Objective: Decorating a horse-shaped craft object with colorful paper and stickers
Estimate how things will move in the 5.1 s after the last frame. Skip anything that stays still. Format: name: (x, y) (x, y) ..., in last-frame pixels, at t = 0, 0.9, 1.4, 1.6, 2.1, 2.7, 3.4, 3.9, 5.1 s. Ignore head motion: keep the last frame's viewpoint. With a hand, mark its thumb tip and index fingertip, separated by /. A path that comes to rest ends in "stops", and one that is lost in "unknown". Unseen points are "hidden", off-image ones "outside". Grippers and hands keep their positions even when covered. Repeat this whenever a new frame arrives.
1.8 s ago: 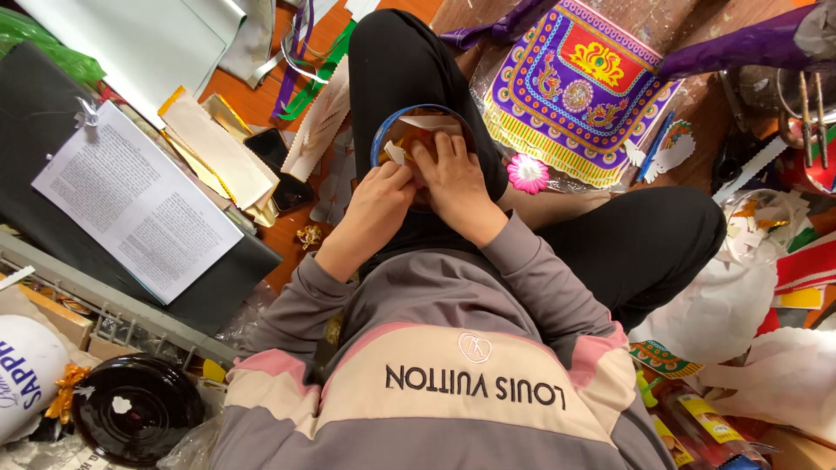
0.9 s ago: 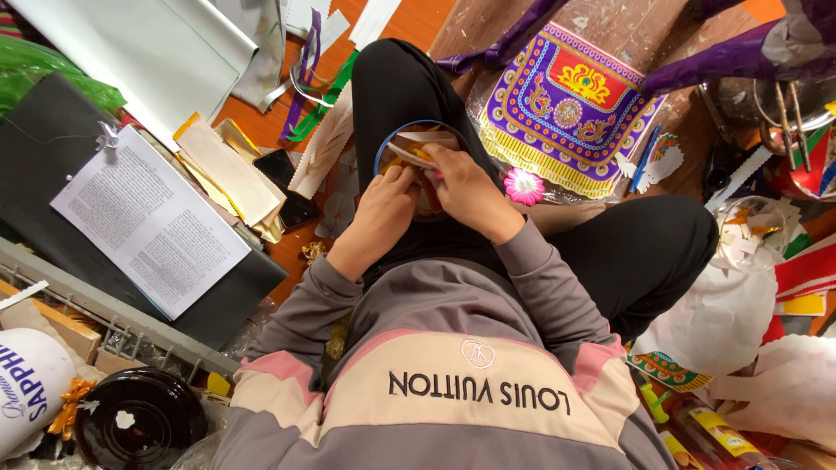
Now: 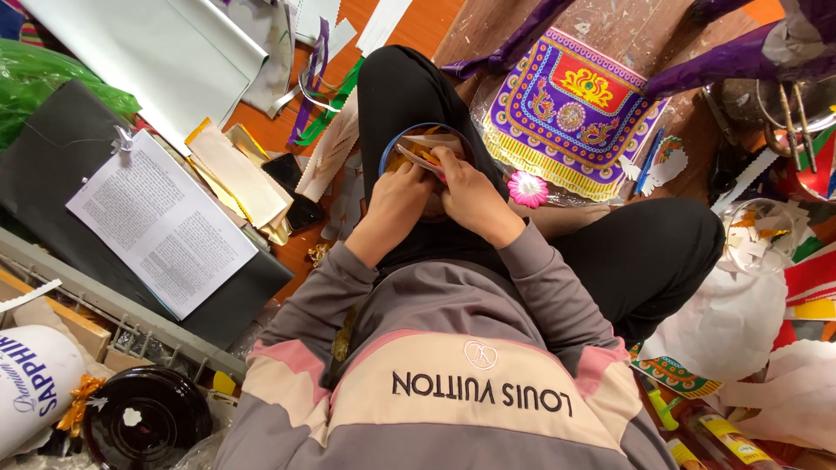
round blue tin of paper cutouts: (423, 154) (426, 157) (429, 164) (431, 177) (546, 171) outside (830, 258) stops
dragon-head paper cutout with white back: hidden (432, 150) (414, 198) (402, 187) (435, 122) (462, 101) (480, 102) (538, 177) (521, 197)
left hand: (422, 188)/(427, 185) (429, 184)/(426, 183) (392, 195)/(399, 188) (386, 192)/(390, 185) (424, 135)/(426, 137) (449, 102)/(451, 98) (466, 107)/(467, 98) (525, 185)/(522, 191) (512, 198)/(509, 188)
right hand: (448, 188)/(432, 149) (443, 189)/(433, 154) (420, 221)/(425, 175) (460, 175)/(464, 147) (585, 207)/(585, 205) outside (798, 261)/(770, 257) (532, 183)/(530, 182) (786, 281)/(816, 270)

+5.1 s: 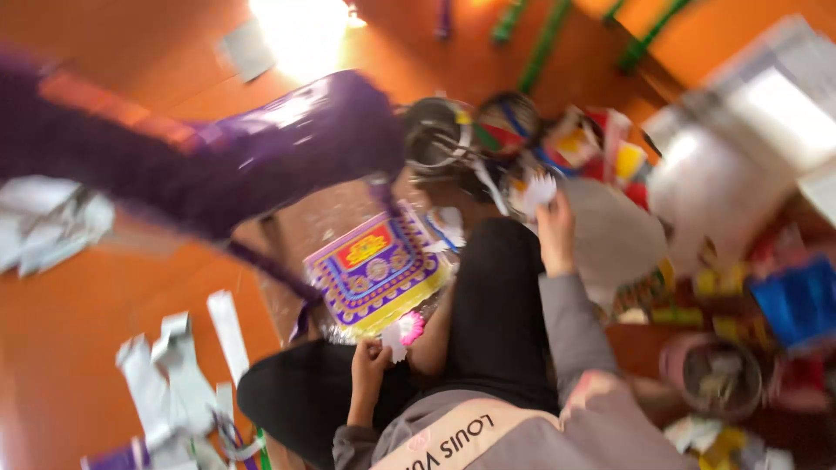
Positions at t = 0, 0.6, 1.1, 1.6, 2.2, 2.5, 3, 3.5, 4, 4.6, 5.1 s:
dragon-head paper cutout with white back: (393, 341) (399, 336) (403, 317) (422, 149) (389, 210) (368, 249) (254, 325) (235, 348) (28, 279) outside outside
white jagged paper cutout: (537, 193) (572, 149) stops
left hand: (390, 348)/(380, 348) (396, 352)/(397, 344) (363, 361)/(364, 354) (303, 355)/(302, 348) (295, 357)/(294, 351) (314, 350)/(297, 333) (240, 360)/(194, 368) (221, 360)/(205, 370) (32, 352)/outside outside outside
right hand: (539, 210)/(538, 190) (438, 269)/(441, 277) (409, 309)/(404, 308) (431, 144)/(431, 143) (393, 163)/(397, 160) (363, 250)/(366, 245) (257, 319)/(247, 309) (225, 401)/(190, 362) (4, 271)/(21, 287) outside outside

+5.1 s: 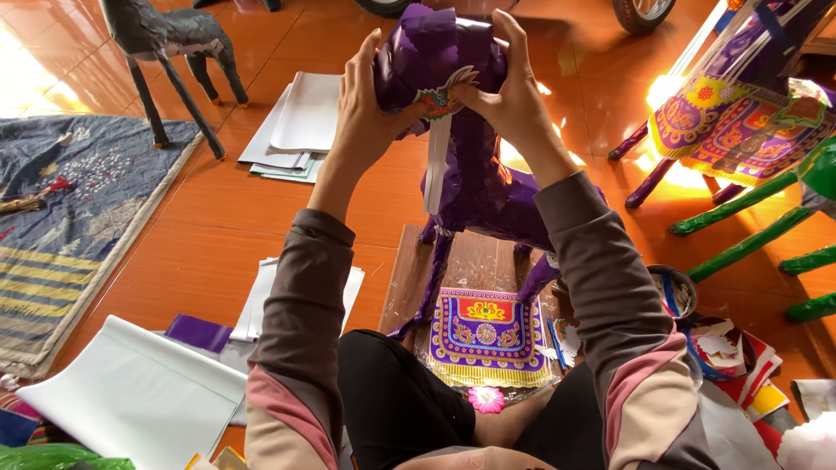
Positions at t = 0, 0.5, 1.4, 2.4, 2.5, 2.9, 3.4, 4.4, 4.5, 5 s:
gold fringed paper mane strip: hidden hidden (320, 414) (425, 358) (430, 359) (439, 360) (437, 365) (474, 348) (474, 351) (469, 360)
bundle of cream-backed fringed paper strips: hidden hidden (323, 426) (425, 364) (431, 364) (438, 367) (437, 372) (255, 433) (258, 463) outside
left hand: (431, 104)/(376, 33) (311, 231)/(299, 219) (302, 436)/(299, 425) (430, 389)/(422, 376) (438, 387)/(428, 367) (443, 387)/(430, 360) (446, 388)/(427, 356) (237, 434)/(233, 428) (225, 463)/outside (452, 394)/(431, 358)
right hand: (452, 88)/(494, 15) (510, 289)/(513, 285) (502, 375)/(506, 361) (417, 372)/(415, 355) (433, 367)/(423, 362) (440, 369)/(432, 363) (447, 371)/(436, 370) (481, 363)/(489, 349) (482, 356)/(487, 333) (464, 360)/(468, 342)

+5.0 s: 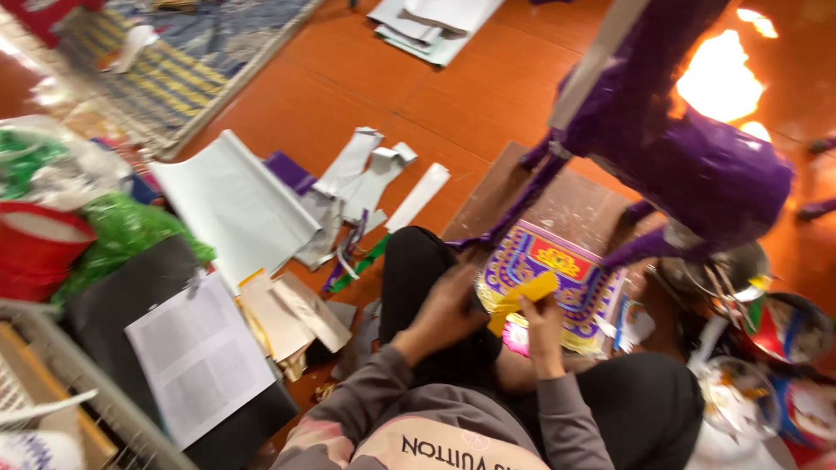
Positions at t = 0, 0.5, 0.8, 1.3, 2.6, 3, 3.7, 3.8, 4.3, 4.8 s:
gold fringed paper mane strip: (522, 298) (505, 320) (536, 327) (521, 277) stops
thin wooden glue stick: (720, 294) (720, 294) (720, 294) (719, 291) (574, 347) (548, 296) (548, 288) (537, 308) (525, 337) (550, 329)
left hand: (494, 318)/(489, 277) (511, 323)/(514, 318) (522, 337)/(526, 335) (517, 297)/(516, 289) (519, 310)/(517, 295) (516, 307)/(513, 296) (512, 313)/(510, 299) (509, 313)/(509, 301) (510, 313)/(514, 298) (519, 312)/(512, 299)
right hand: (518, 295)/(529, 281) (536, 310)/(559, 296) (576, 301)/(574, 310) (668, 293)/(677, 287) (570, 350)/(571, 346) (554, 328)/(550, 310) (552, 318)/(551, 300) (530, 356)/(539, 330) (536, 382)/(533, 370) (552, 369)/(552, 355)

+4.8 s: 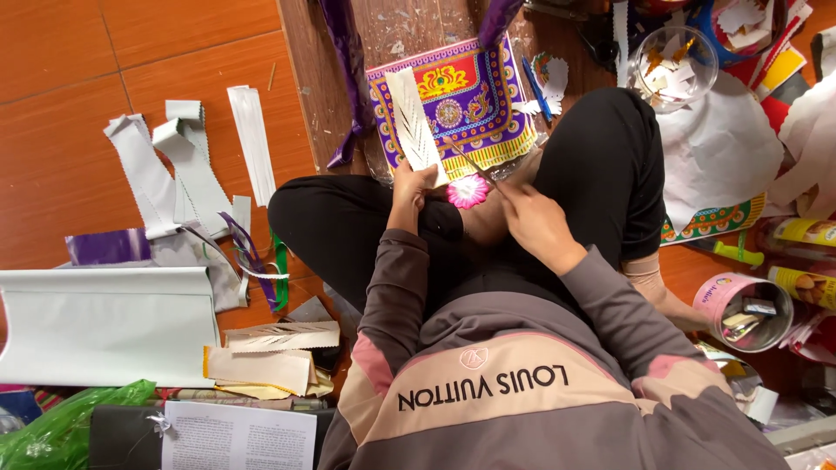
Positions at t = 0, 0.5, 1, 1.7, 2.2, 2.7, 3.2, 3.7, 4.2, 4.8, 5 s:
gold fringed paper mane strip: (414, 125) (418, 119) (416, 118) (421, 121) (413, 121) (412, 125) (406, 125) (412, 123) (418, 128) (439, 80) outside
thin wooden glue stick: (475, 167) (434, 131) (432, 124) (429, 79) (436, 143) (463, 169) (480, 185) (603, 49) (627, 3) outside outside
left hand: (438, 161)/(423, 153) (416, 155)/(419, 153) (422, 157)/(420, 153) (426, 163)/(423, 157) (429, 162)/(426, 156) (423, 160)/(424, 159) (422, 169)/(422, 160) (425, 170)/(425, 155) (424, 167)/(425, 152) (396, 172)/(391, 120) (316, 141)/(290, 73)
right hand: (504, 202)/(495, 187) (460, 164)/(449, 152) (460, 160)/(450, 152) (449, 120)/(441, 99) (456, 176)/(455, 167) (479, 205)/(477, 184) (505, 213)/(500, 203) (608, 120)/(603, 98) (468, 176)/(461, 163) outside outside

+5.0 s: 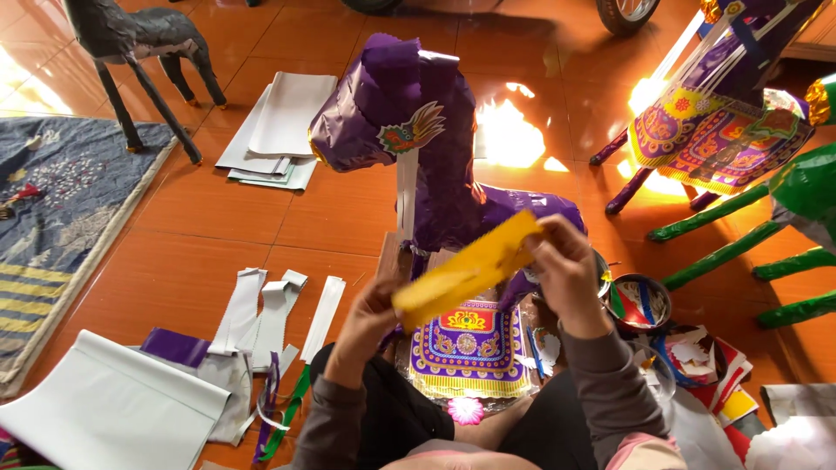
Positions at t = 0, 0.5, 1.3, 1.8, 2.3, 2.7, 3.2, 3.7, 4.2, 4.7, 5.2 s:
gold fringed paper mane strip: (468, 270) (463, 139) (478, 47) (485, 44) (460, 64) (454, 66) (447, 65) (446, 64) (451, 68) (452, 61) (450, 55)
left hand: (401, 314)/(403, 282) (355, 156)/(351, 140) (392, 36)/(392, 32) (392, 41)/(392, 43) (388, 44)/(386, 44) (389, 42)/(387, 42) (386, 43)/(385, 41) (387, 42)/(385, 42) (383, 42)/(376, 42) (381, 36)/(376, 32) (385, 48)/(391, 36)
right hand: (533, 241)/(528, 239) (567, 132)/(599, 80) (569, 56)/(568, 35) (569, 50)/(569, 35) (531, 109)/(530, 101) (499, 139)/(498, 133) (470, 148)/(467, 144) (469, 149)/(465, 146) (478, 152)/(475, 138) (487, 179)/(497, 158) (560, 365)/(551, 359)

